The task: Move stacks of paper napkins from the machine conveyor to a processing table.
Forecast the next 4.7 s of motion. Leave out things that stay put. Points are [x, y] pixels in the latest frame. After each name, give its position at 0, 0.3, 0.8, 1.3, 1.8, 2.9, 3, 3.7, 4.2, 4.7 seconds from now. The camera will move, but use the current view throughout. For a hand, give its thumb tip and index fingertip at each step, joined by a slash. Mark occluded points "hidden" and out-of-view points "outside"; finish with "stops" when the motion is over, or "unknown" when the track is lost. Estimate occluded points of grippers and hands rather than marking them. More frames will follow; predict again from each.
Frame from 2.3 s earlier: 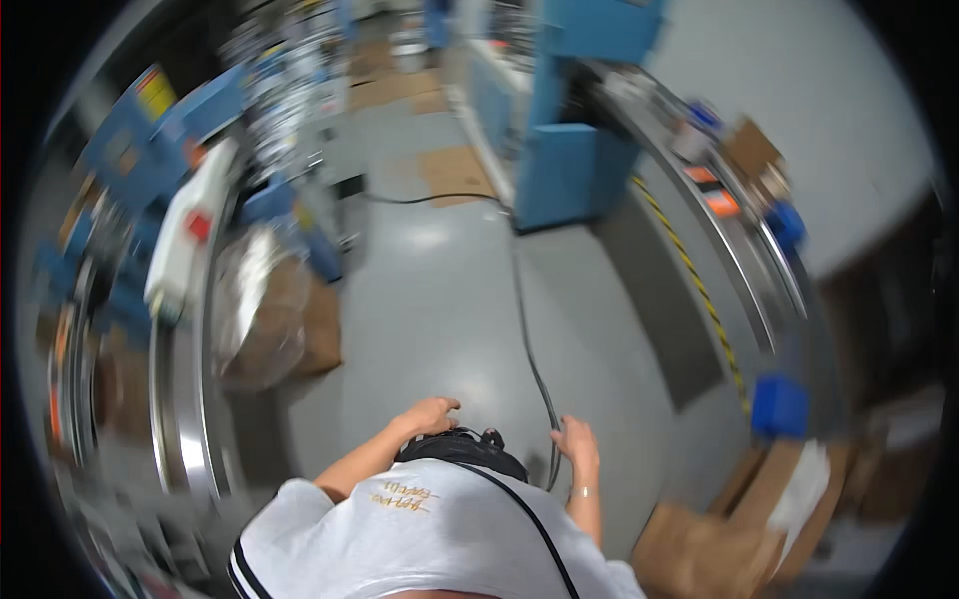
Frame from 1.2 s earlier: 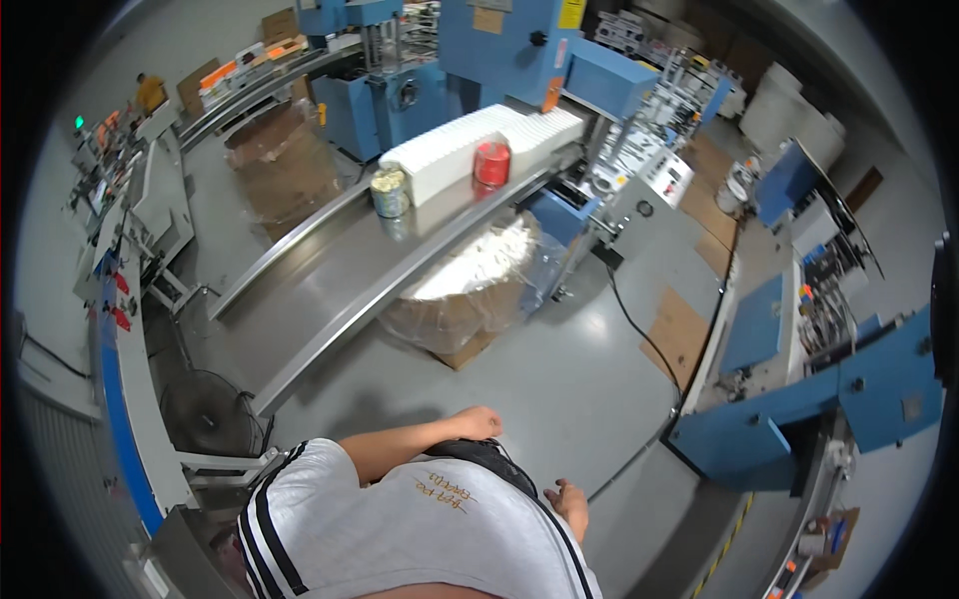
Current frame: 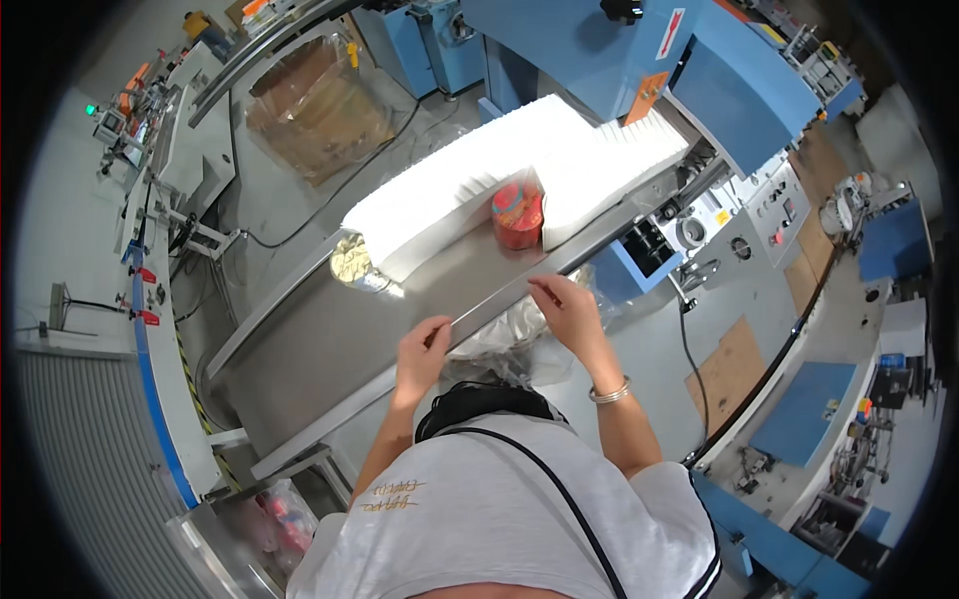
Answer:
red can: [517, 216] [517, 216] [525, 211] [522, 216] [535, 230] [523, 229] [516, 240] stops
can with pale yellow top: [357, 261] [357, 261] [357, 261] [357, 261] [357, 261] [378, 297] [387, 321] [389, 335] stops
left hand: [446, 328]/[448, 323] [453, 318]/[452, 312] [528, 234]/[525, 206] [540, 239]/[527, 213] [548, 255]/[532, 217] [387, 246]/[382, 244] [385, 245]/[388, 245] [377, 224]/[381, 229] [377, 221]/[380, 225] [381, 215]/[374, 224]
right hand: [537, 289]/[535, 277] [508, 258]/[511, 237] [562, 233]/[564, 220] [573, 228]/[571, 218] [575, 228]/[573, 216] [502, 256]/[501, 242] [518, 222]/[516, 211] [565, 107]/[568, 106] [563, 108]/[567, 112] [535, 128]/[558, 126]

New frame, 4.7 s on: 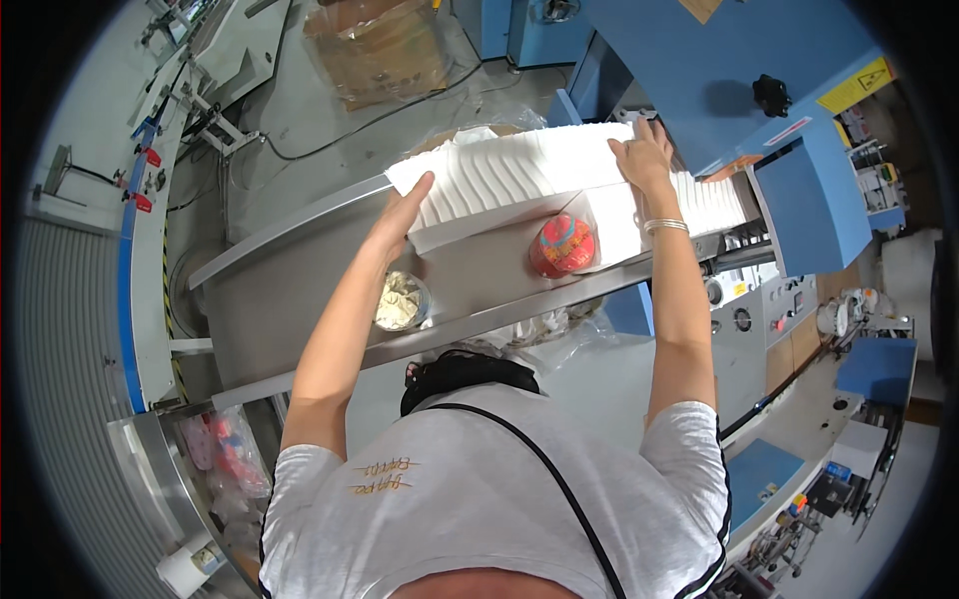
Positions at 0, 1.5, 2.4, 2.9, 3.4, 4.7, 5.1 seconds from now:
long stack of white napkins: [512, 177] [420, 223] [403, 231] [298, 300] [303, 307] [168, 499] [176, 508]
can with pale yellow top: [400, 301] [405, 293] [591, 166] [591, 166] [591, 166] hidden hidden
left hand: [428, 176]/[411, 178] [324, 236]/[320, 220] [325, 238]/[321, 223] [242, 308]/[248, 287] [248, 315]/[259, 298] [177, 521]/[189, 518] [212, 571]/[219, 570]
right hand: [608, 143]/[628, 149] [396, 315]/[423, 254] [508, 196]/[539, 212] [392, 257]/[423, 248] [408, 281]/[430, 250] [157, 458]/[153, 447] [155, 462]/[154, 447]

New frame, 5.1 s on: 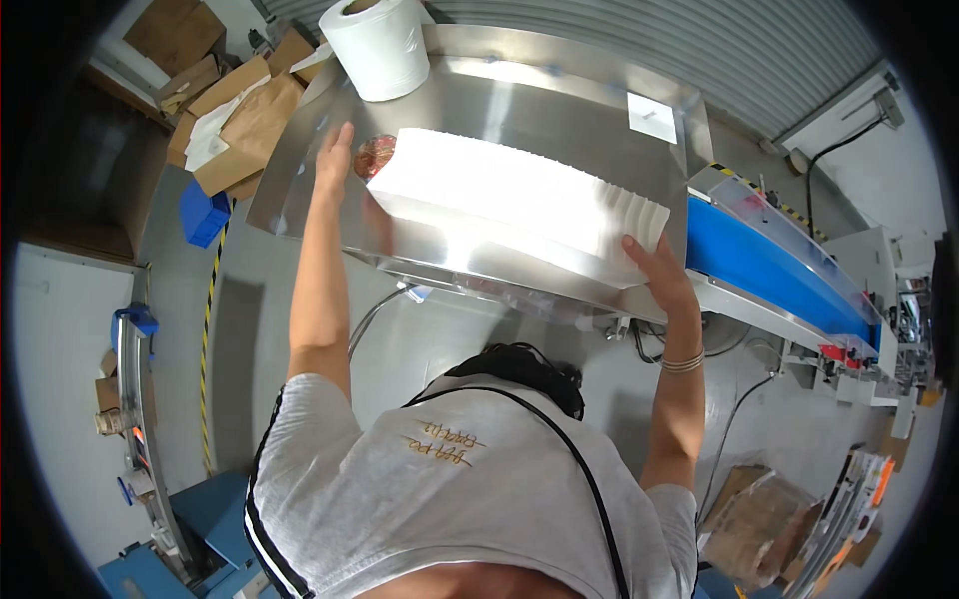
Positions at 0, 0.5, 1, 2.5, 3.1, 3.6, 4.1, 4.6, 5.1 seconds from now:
long stack of white napkins: [517, 199] [562, 225] [581, 226] [578, 224] [577, 222] [572, 221] [558, 218] [559, 216] [549, 213]
can with orange patterned top: [375, 157] [394, 182] [406, 183] stops
small white napkin bundle: hidden hidden hidden [790, 264] [749, 259] [880, 305] stops
small white napkin bundle: hidden hidden hidden hidden hidden [780, 259] [875, 292] stops
small white napkin bundle: hidden hidden hidden hidden hidden hidden [707, 254] [728, 249] [794, 277]
left hand: [365, 134]/[365, 136] [382, 163]/[366, 161] [676, 294]/[672, 249] [643, 294]/[664, 277] [640, 281]/[651, 258] [634, 277]/[637, 248] [624, 277]/[637, 261] [612, 268]/[616, 245] [615, 271]/[618, 247]
right hand: [621, 242]/[633, 217] [648, 269]/[657, 235] [683, 266]/[661, 253] [670, 282]/[668, 249] [741, 254]/[752, 252] [679, 250]/[674, 242] [682, 265]/[687, 227] [722, 240]/[730, 244] [639, 261]/[635, 234]

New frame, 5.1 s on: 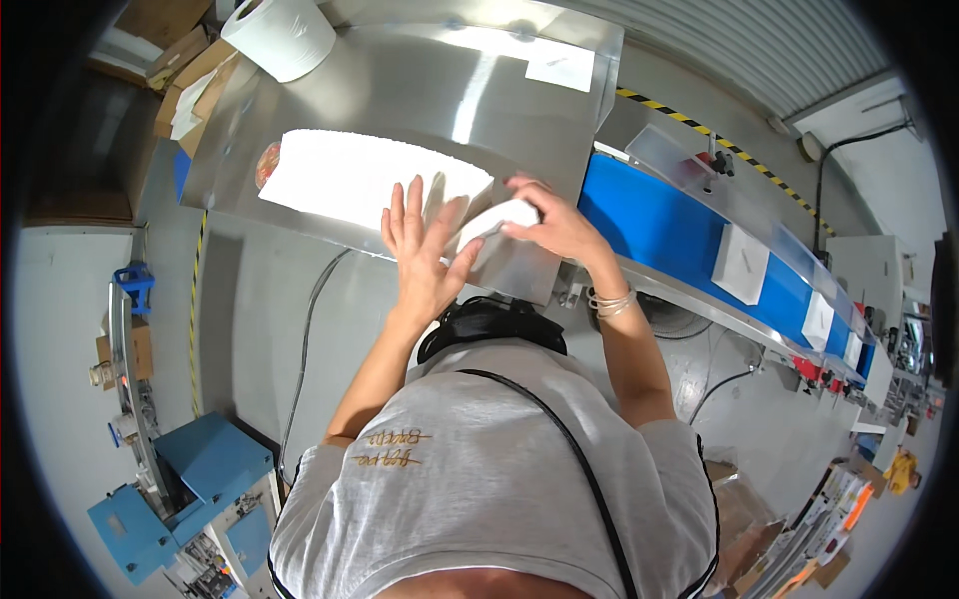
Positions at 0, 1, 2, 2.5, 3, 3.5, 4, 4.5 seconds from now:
long stack of white napkins: [372, 181] [368, 180] [360, 177] [355, 177] [344, 172] [347, 172] [341, 169] [334, 168]
small white napkin bundle: [498, 222] [818, 334] [818, 334] [818, 334] hidden hidden hidden hidden
small white napkin bundle: hidden [595, 199] [791, 310] [791, 310] [791, 310] [791, 310] hidden hidden
small white napkin bundle: hidden hidden [647, 217] [717, 261] stops
small white napkin bundle: hidden hidden hidden [491, 197] [752, 270] stops
small white napkin bundle: hidden hidden hidden hidden [345, 184] [613, 197] [796, 297] [796, 297]
small white napkin bundle: hidden hidden hidden hidden hidden hidden [359, 174] [781, 292]
left hand: [460, 237]/[460, 211] [437, 227]/[436, 200] [428, 219]/[429, 197] [416, 214]/[408, 186] [421, 217]/[425, 196] [402, 205]/[402, 181] [404, 207]/[396, 176] [392, 203]/[396, 182]
right hand: [515, 224]/[519, 192] [624, 192]/[634, 200] [642, 204]/[671, 190] [558, 182]/[564, 180] [504, 210]/[505, 163] [635, 193]/[648, 199] [460, 194]/[461, 169] [605, 192]/[638, 165]

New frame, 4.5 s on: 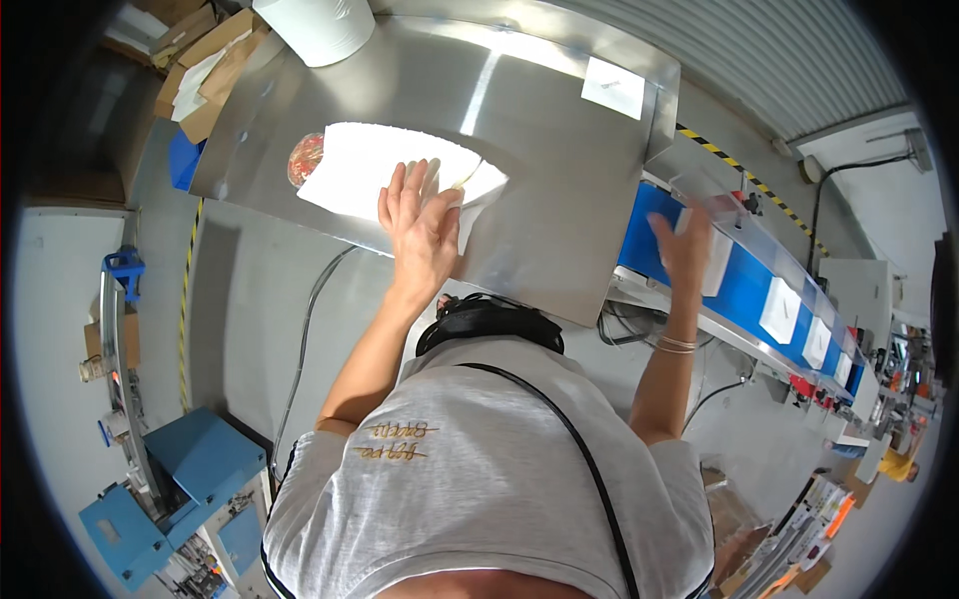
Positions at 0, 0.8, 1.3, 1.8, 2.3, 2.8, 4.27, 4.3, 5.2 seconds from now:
long stack of white napkins: [390, 171] [391, 170] [384, 176] [375, 168] [380, 170] [370, 167] stops
small white napkin bundle: [482, 184] [682, 238] [812, 347] [812, 347] [812, 347] [812, 347] hidden hidden hidden
small white napkin bundle: hidden hidden [539, 207] [841, 370] [841, 370] [841, 370] [841, 370] [841, 370] hidden
small white napkin bundle: hidden hidden hidden [403, 186] [609, 212] [801, 357] stops
small white napkin bundle: hidden hidden hidden hidden hidden [460, 187] [776, 312] stops
small white napkin bundle: hidden hidden hidden hidden hidden hidden [661, 226] [671, 232] [768, 303]
left hand: [451, 215]/[458, 194] [435, 212]/[442, 187] [421, 202]/[413, 171] [428, 210]/[436, 190] [407, 200]/[406, 174] [416, 207]/[424, 187] [382, 190]/[384, 165] [383, 190]/[385, 166] [365, 189]/[365, 161]
right hand: [649, 220]/[681, 197] [661, 215]/[691, 204] [555, 195]/[563, 181] [562, 208]/[578, 167] [632, 206]/[629, 204] [486, 205]/[491, 157] [666, 220]/[685, 218] [675, 224]/[697, 223] [656, 223]/[673, 210]

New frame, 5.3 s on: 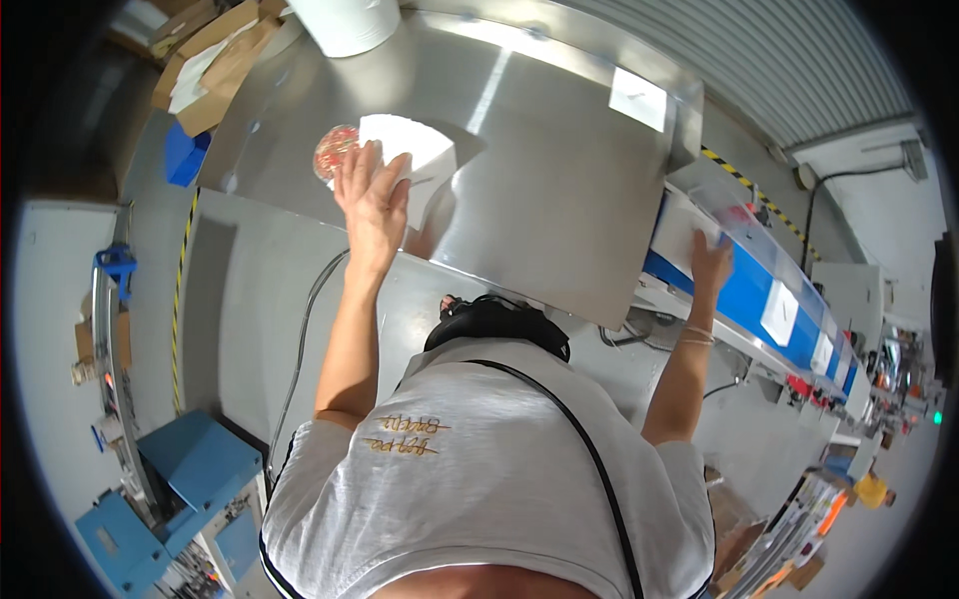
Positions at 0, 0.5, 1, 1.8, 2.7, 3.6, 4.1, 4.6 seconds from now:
long stack of white napkins: [399, 162] [400, 145] [479, 179] [566, 219] [557, 208] hidden hidden hidden
small white napkin bundle: [683, 235] [761, 295] [761, 295] [761, 295] hidden hidden hidden hidden
small white napkin bundle: hidden [444, 165] [665, 241] [796, 318] [796, 318] hidden hidden hidden
small white napkin bundle: hidden hidden hidden [624, 254] [773, 305] [773, 305] [773, 305] hidden
small white napkin bundle: hidden hidden hidden hidden [647, 246] [747, 288] [811, 333] [811, 333]
small white napkin bundle: hidden hidden hidden hidden hidden [593, 210] [680, 291] [749, 290]
left hand: [401, 186]/[405, 157] [424, 190]/[407, 151] [461, 200]/[455, 160] [556, 262]/[575, 242] [541, 247]/[562, 227] [559, 233]/[581, 225] [663, 280]/[680, 280] [651, 277]/[660, 262]
right hand: [692, 232]/[720, 232] [456, 180]/[463, 143] [666, 227]/[661, 227] [604, 264]/[614, 225] [645, 262]/[664, 220] [752, 276]/[766, 278] [683, 295]/[691, 262] [772, 291]/[777, 292]

